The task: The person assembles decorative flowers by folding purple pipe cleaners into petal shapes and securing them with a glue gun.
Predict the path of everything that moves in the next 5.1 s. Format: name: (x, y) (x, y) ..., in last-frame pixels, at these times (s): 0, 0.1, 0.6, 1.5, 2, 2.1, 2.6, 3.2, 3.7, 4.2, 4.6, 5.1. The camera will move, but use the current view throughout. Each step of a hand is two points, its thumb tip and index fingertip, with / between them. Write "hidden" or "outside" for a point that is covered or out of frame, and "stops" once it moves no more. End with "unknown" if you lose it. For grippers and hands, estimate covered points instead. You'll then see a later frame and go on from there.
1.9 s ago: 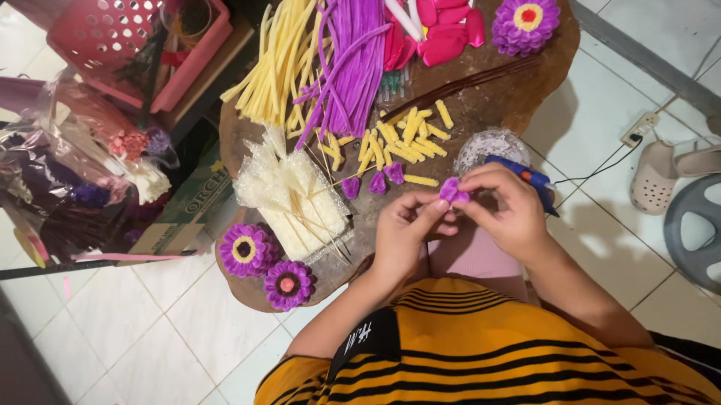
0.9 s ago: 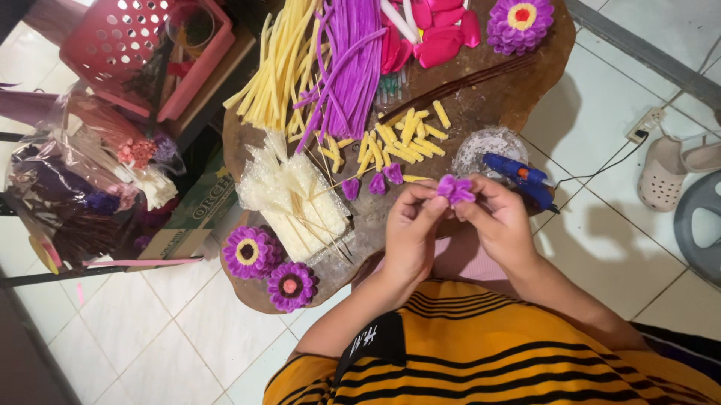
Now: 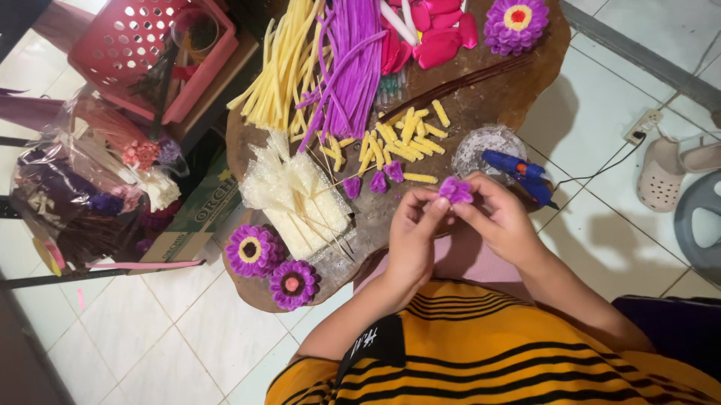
folded purple pipe cleaner petal: (455, 191) (444, 190) (444, 196) (437, 195) (424, 198) (425, 195) (441, 198) (444, 192) (434, 193) (429, 181) stops
left hand: (443, 201)/(438, 199) (431, 202)/(427, 199) (453, 208)/(437, 194) (437, 202)/(438, 216) (426, 207)/(438, 205) (423, 209)/(434, 223) (435, 206)/(442, 221) (436, 193)/(433, 189) (429, 187)/(426, 185) (430, 185)/(425, 175) (423, 176)/(420, 169) (428, 180)/(428, 173)
right hand: (451, 205)/(457, 204) (458, 204)/(466, 183) (457, 205)/(460, 201) (448, 198)/(447, 196) (436, 198)/(436, 196) (435, 193)/(438, 193) (435, 202)/(438, 187) (441, 190)/(442, 180) (435, 182)/(433, 180) (440, 175)/(439, 165) (472, 194)/(467, 176) (437, 170)/(436, 157)

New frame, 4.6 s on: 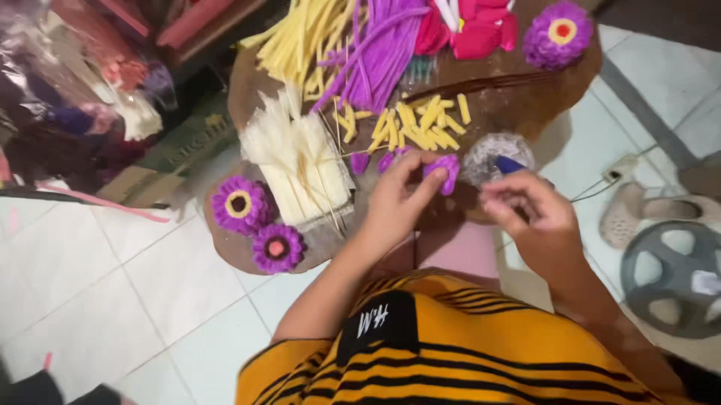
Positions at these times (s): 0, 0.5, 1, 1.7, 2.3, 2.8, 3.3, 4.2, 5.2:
folded purple pipe cleaner petal: (444, 172) (447, 175) (467, 191) (457, 203) (442, 210) (440, 200) (444, 187) (424, 194) (419, 201)
left hand: (448, 172)/(444, 164) (451, 177)/(451, 170) (475, 189)/(474, 182) (468, 202)/(465, 199) (464, 222)/(455, 206) (456, 209)/(451, 197) (450, 192)/(449, 194) (430, 193)/(431, 196) (427, 204)/(425, 207)
right hand: (487, 200)/(487, 181) (462, 169)/(464, 156) (483, 186)/(480, 183) (475, 195)/(478, 194) (472, 195)/(465, 192) (460, 194)/(454, 190) (458, 197)/(460, 193) (434, 204)/(438, 191) (434, 210)/(436, 202)

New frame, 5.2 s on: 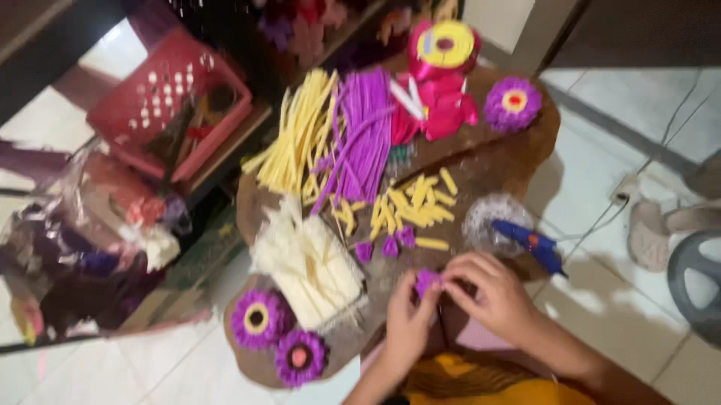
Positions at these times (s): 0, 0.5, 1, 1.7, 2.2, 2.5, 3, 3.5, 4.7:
folded purple pipe cleaner petal: (427, 282) (424, 272) (421, 244) (447, 280) (479, 320) (498, 351) (500, 351) (488, 335) (441, 337)
left hand: (435, 284)/(434, 287) (428, 273)/(428, 278) (424, 243)/(429, 245) (456, 283)/(454, 293) (495, 330)/(488, 300) (511, 360)/(508, 325) (510, 364)/(504, 321) (495, 347)/(487, 333) (444, 347)/(436, 345)
right hand: (444, 288)/(444, 280) (436, 272)/(441, 271) (432, 247)/(446, 252) (465, 272)/(467, 273) (552, 306)/(538, 310) (556, 328)/(547, 323) (517, 349)/(513, 330) (514, 339)/(513, 330) (456, 360)/(457, 344)

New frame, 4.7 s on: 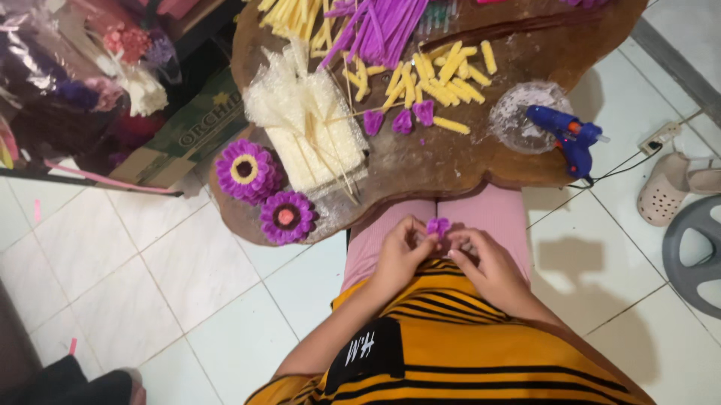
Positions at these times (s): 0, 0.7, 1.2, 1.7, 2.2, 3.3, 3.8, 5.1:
folded purple pipe cleaner petal: (438, 228) (398, 129) (402, 132) (393, 141) (393, 141) (393, 141) (393, 141) (402, 166)
left hand: (439, 238)/(431, 236) (389, 150)/(376, 132) (394, 157)/(384, 135) (338, 69)/(329, 45) (370, 72)/(363, 60) (346, 48)/(349, 23) (358, 51)/(357, 52) (395, 172)/(386, 167)
right hand: (449, 251)/(453, 238) (417, 153)/(414, 131) (419, 128)/(413, 107) (429, 149)/(419, 145) (425, 146)/(416, 143) (422, 152)/(418, 154) (421, 153)/(417, 155) (412, 161)/(414, 155)

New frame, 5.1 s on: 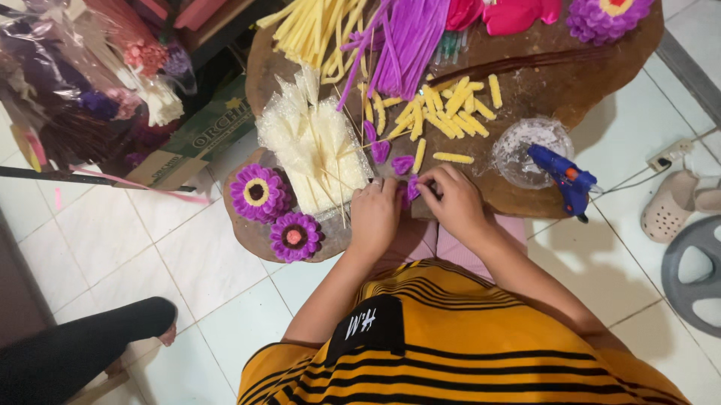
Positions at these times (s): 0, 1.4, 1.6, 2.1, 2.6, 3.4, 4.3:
folded purple pipe cleaner petal: (409, 190) (397, 201) stops
purple pipe cleaner: (363, 47) (363, 47) (363, 47) (372, 73) (466, 161) (417, 212) (500, 216)
purple pipe cleaner: hidden hidden hidden hidden (413, 123) (420, 103) (432, 100)
left hand: (402, 196)/(394, 190) (377, 154)/(368, 144) (400, 104)/(384, 98) (405, 94)/(398, 92) (442, 213)/(440, 204) (358, 194)/(359, 190) (480, 204)/(482, 194)
right hand: (419, 187)/(421, 182) (474, 203)/(466, 215) (464, 215)/(463, 219) (475, 230)/(470, 226) (452, 123)/(440, 126) (453, 112)/(440, 96) (494, 198)/(488, 188)

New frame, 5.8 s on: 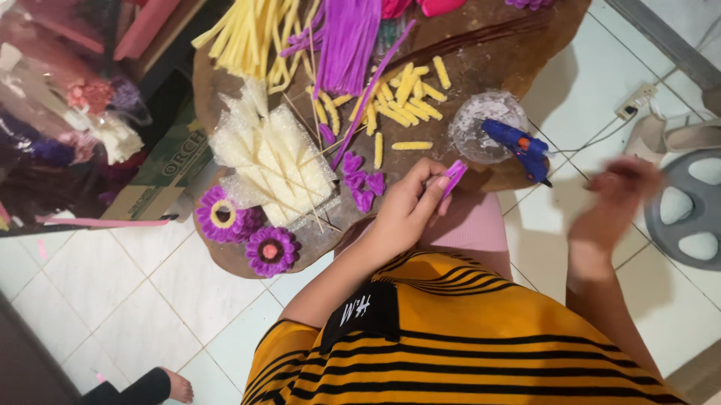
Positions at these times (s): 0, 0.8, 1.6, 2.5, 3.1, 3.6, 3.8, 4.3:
blue glue gun: (519, 146) (601, 169) (612, 194) (620, 172) (524, 142) stops
purple pipe cleaner: (453, 179) (463, 196) (487, 206) (487, 207) (436, 193) (459, 186) (466, 184) (469, 184)
left hand: (444, 180)/(447, 188) (464, 179)/(471, 194) (490, 203)/(493, 207) (481, 204)/(487, 211) (432, 185)/(442, 185) (457, 191)/(458, 182) (461, 194)/(460, 183) (460, 198)/(463, 187)
right hand: (609, 178)/(624, 163) (593, 181)/(579, 173) (596, 209)/(605, 177) (602, 179)/(618, 159) (505, 161)/(534, 130) (495, 202)/(502, 189) (465, 197)/(476, 187) (468, 187)/(477, 190)

